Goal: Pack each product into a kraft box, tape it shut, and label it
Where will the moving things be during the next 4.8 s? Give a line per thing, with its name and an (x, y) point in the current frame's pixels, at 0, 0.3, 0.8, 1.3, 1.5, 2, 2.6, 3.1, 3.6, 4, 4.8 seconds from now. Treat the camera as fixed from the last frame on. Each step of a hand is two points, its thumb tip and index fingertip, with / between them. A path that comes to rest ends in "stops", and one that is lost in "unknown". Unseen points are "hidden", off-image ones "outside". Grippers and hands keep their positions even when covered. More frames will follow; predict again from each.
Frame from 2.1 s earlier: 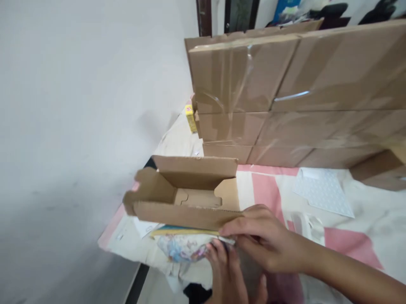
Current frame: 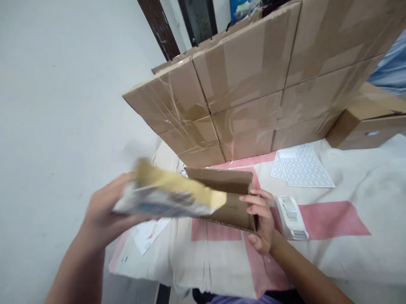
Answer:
long kraft cardboard box: (225, 200) (212, 205) (204, 200) (207, 200) (208, 200) (217, 201) (217, 202) (221, 201) (218, 199) (217, 199) (217, 192)
colorful snack packet: (170, 194) (220, 198) (215, 205) (207, 195) (208, 195) hidden hidden hidden hidden hidden hidden
left hand: (162, 192)/(159, 178) (211, 201)/(209, 190) (162, 188)/(163, 179) (181, 201)/(178, 186) (185, 201)/(172, 176) (188, 194)/(188, 190) (192, 196)/(190, 186) (190, 194)/(190, 184) (190, 194)/(190, 186) (189, 195)/(185, 183) (227, 208)/(219, 187)
right hand: (249, 233)/(247, 213) (253, 229)/(255, 210) (245, 224)/(241, 202) (236, 211)/(231, 201) (238, 209)/(243, 179) (245, 205)/(236, 190) (249, 207)/(246, 177) unknown

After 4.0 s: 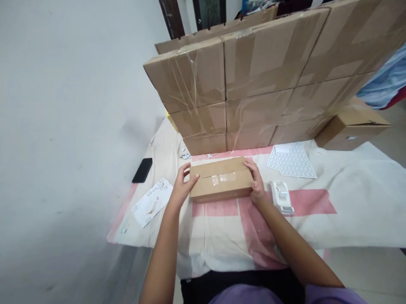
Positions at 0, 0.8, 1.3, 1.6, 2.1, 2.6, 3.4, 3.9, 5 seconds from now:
left hand: (198, 174)/(192, 164) (230, 187)/(225, 169) (226, 186)/(221, 168) (225, 185)/(221, 169) (234, 187)/(230, 173) (287, 217)/(299, 191) (289, 218)/(298, 191) (289, 213)/(297, 191) (286, 210)/(297, 191)
right hand: (255, 182)/(244, 164) (260, 176)/(255, 168) (273, 204)/(287, 185) (284, 207)/(286, 202) (293, 206)/(286, 202) (288, 204)/(288, 199) (286, 213)/(290, 221) (280, 213)/(288, 220) (279, 211)/(291, 223)

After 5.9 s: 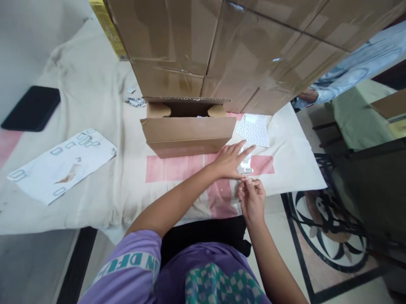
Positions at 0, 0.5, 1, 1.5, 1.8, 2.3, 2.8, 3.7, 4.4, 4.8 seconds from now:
white tape dispenser: (246, 164) (247, 158) (246, 155) stops
strip of clear tape: (246, 178) (244, 180) (233, 184) (206, 185) (212, 186) (168, 154) (179, 118) (188, 120) (186, 123) (185, 123)
left hand: (246, 176)/(254, 147) (246, 166)/(252, 140) (233, 189)/(234, 179) (215, 195)/(215, 195) (220, 199)/(226, 200) (177, 144)/(180, 150) (199, 106)/(193, 110) (213, 109)/(202, 114) (205, 117)/(200, 119) (200, 117)/(195, 118)
right hand: (247, 180)/(250, 187) (245, 183)/(246, 187) (239, 189)/(239, 188) (213, 199)/(212, 198) (218, 177)/(221, 179) (222, 116)/(218, 102) (218, 126)/(218, 114) stops

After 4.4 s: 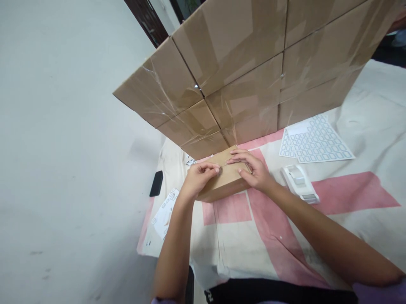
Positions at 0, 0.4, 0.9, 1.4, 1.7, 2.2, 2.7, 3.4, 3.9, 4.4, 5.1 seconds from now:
long kraft cardboard box: (223, 175) (223, 175) (224, 174) (223, 175) (221, 175) (221, 176) (216, 176) (211, 179) stops
strip of clear tape: (220, 169) (220, 169) (220, 169) (218, 170) (215, 166) (215, 169) (216, 172) (213, 174) stops
sheet of label stickers: (317, 140) (317, 140) (317, 140) (317, 140) (317, 140) (317, 140) (317, 140) (309, 142) (308, 142) (303, 137) (303, 132)
left hand: (220, 170)/(220, 170) (219, 169)/(218, 169) (220, 171)/(218, 168) (218, 170)/(212, 159) (216, 167)/(215, 161) (216, 171)/(215, 163) (219, 184)/(216, 174) (290, 139)/(292, 130) (318, 158)/(305, 132) (299, 143)/(289, 126) (296, 139)/(303, 129)
right hand: (238, 170)/(232, 162) (238, 170)/(231, 162) (238, 170)/(231, 162) (238, 170)/(232, 162) (238, 170)/(231, 163) (237, 170)/(230, 164) (235, 171)/(228, 167) (307, 140)/(332, 120) (310, 131)/(319, 122) (296, 138)/(296, 139) (299, 139)/(295, 143)

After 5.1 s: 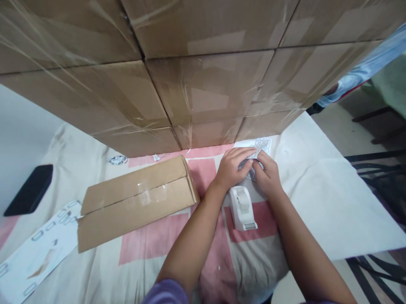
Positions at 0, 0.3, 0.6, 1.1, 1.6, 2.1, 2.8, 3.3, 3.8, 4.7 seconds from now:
sheet of label stickers: (256, 153) (255, 155) (255, 157) (254, 159) (254, 159) (253, 159) (248, 161) (253, 164) stops
small white label sticker: hidden hidden hidden hidden hidden hidden (234, 148) (239, 147) (254, 156) (181, 196)
left hand: (251, 160)/(259, 152) (254, 159)/(260, 154) (258, 160)/(260, 157) (258, 161)/(260, 156) (255, 159)/(258, 158) (257, 160)/(258, 159) (232, 141)/(235, 148) (243, 145)/(239, 149) (255, 155)/(249, 147) (170, 179)/(171, 166)
right hand: (253, 161)/(249, 165) (255, 161)/(246, 160) (258, 162)/(249, 165) (259, 158)/(260, 170) (258, 158)/(261, 171) (257, 158)/(260, 171) (257, 162)/(259, 173) (267, 155)/(266, 154) (258, 156)/(259, 157) (184, 196)/(178, 194)

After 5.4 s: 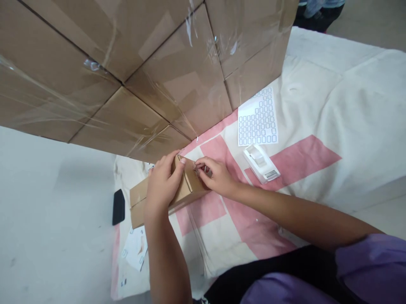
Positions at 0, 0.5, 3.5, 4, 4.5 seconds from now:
long kraft cardboard box: (170, 190) (169, 191) (327, 3) hidden hidden
left hand: (183, 159)/(182, 153) (183, 160)/(182, 153) (158, 199)/(158, 197) (137, 176)/(138, 173) (95, 131)/(105, 127)
right hand: (200, 171)/(194, 168) (202, 171)/(200, 174) (309, 48)/outside (164, 114)/(171, 100) (106, 140)/(108, 132)

